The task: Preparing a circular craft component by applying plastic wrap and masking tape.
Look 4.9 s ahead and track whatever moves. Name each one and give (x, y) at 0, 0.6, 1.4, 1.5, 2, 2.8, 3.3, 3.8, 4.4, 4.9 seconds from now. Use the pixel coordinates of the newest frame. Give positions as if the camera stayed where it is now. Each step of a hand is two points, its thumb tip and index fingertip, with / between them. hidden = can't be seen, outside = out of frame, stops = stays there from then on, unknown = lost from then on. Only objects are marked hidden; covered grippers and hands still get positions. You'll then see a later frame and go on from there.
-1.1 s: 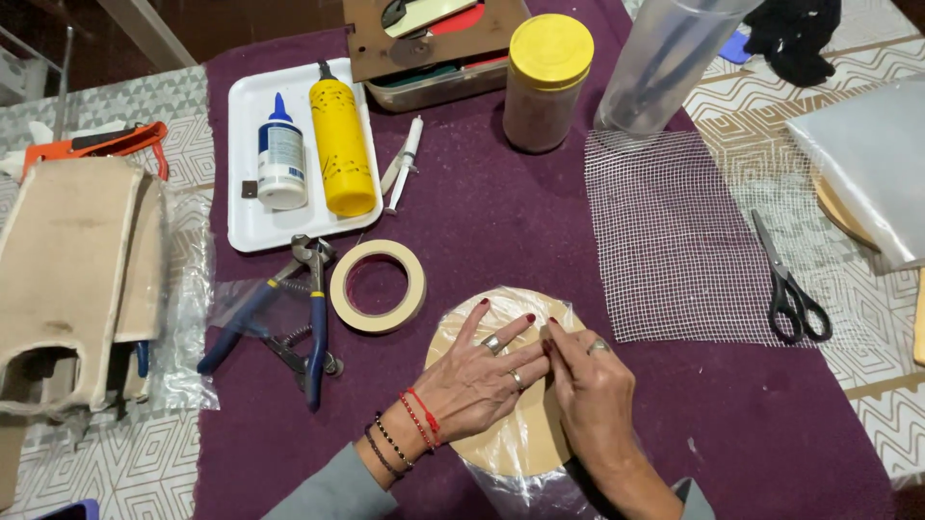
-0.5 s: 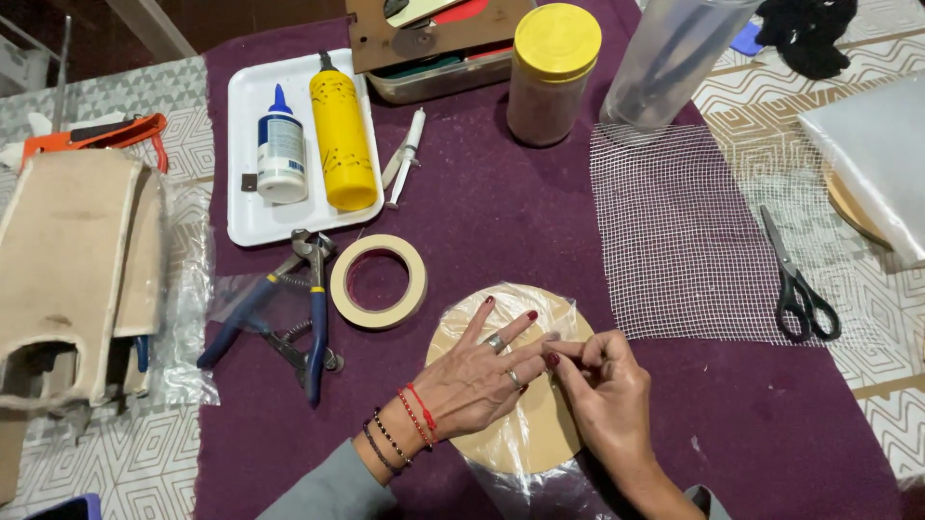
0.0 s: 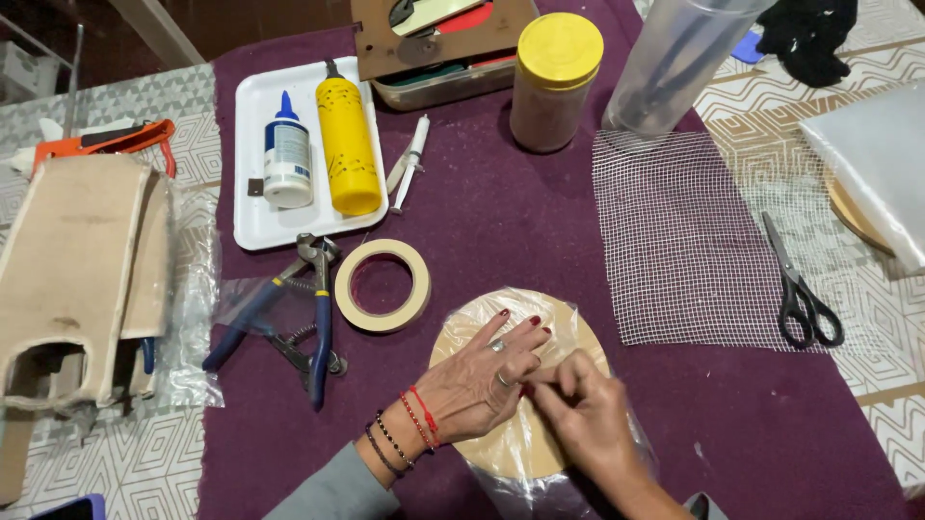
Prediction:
blue-handled nippers with yellow collars: (301, 282) (301, 282) (301, 282) (301, 282) (301, 282) (301, 282) (301, 282) (295, 294) (296, 276) (566, 360)
left hand: (517, 378)/(540, 353) (513, 390)/(542, 347) (529, 412)/(554, 348) (530, 413)/(554, 353) (525, 408)/(539, 364) (534, 413)/(547, 353) (543, 422)/(539, 367) (542, 395)/(554, 360) (537, 425)/(539, 356) (534, 418)/(546, 362)
right hand: (542, 382)/(569, 398) (583, 370)/(576, 360) (552, 390)/(556, 329) (554, 392)/(557, 328) (573, 396)/(549, 336) (551, 421)/(549, 380) (395, 281)/(361, 261) (336, 267)/(279, 247) (349, 267)/(325, 200) (569, 401)/(577, 327)

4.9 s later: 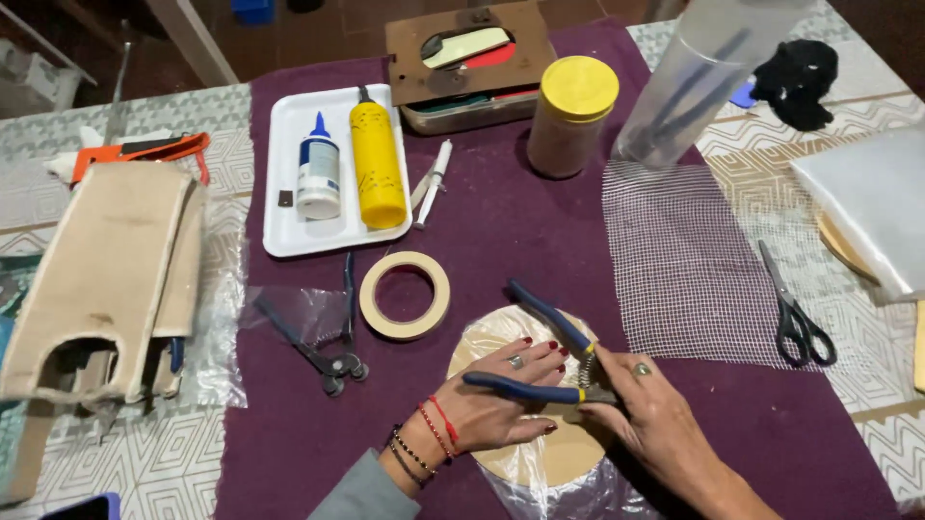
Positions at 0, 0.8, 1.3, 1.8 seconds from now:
blue-handled nippers with yellow collars: (581, 373) (550, 362) (550, 363) (543, 354)
left hand: (549, 428)/(561, 374) (543, 443)/(560, 371) (576, 476)/(579, 463) (424, 325)/(424, 313)
right hand: (581, 414)/(589, 344) (564, 390)/(557, 338) (556, 397)/(561, 344) (531, 350)/(521, 301)

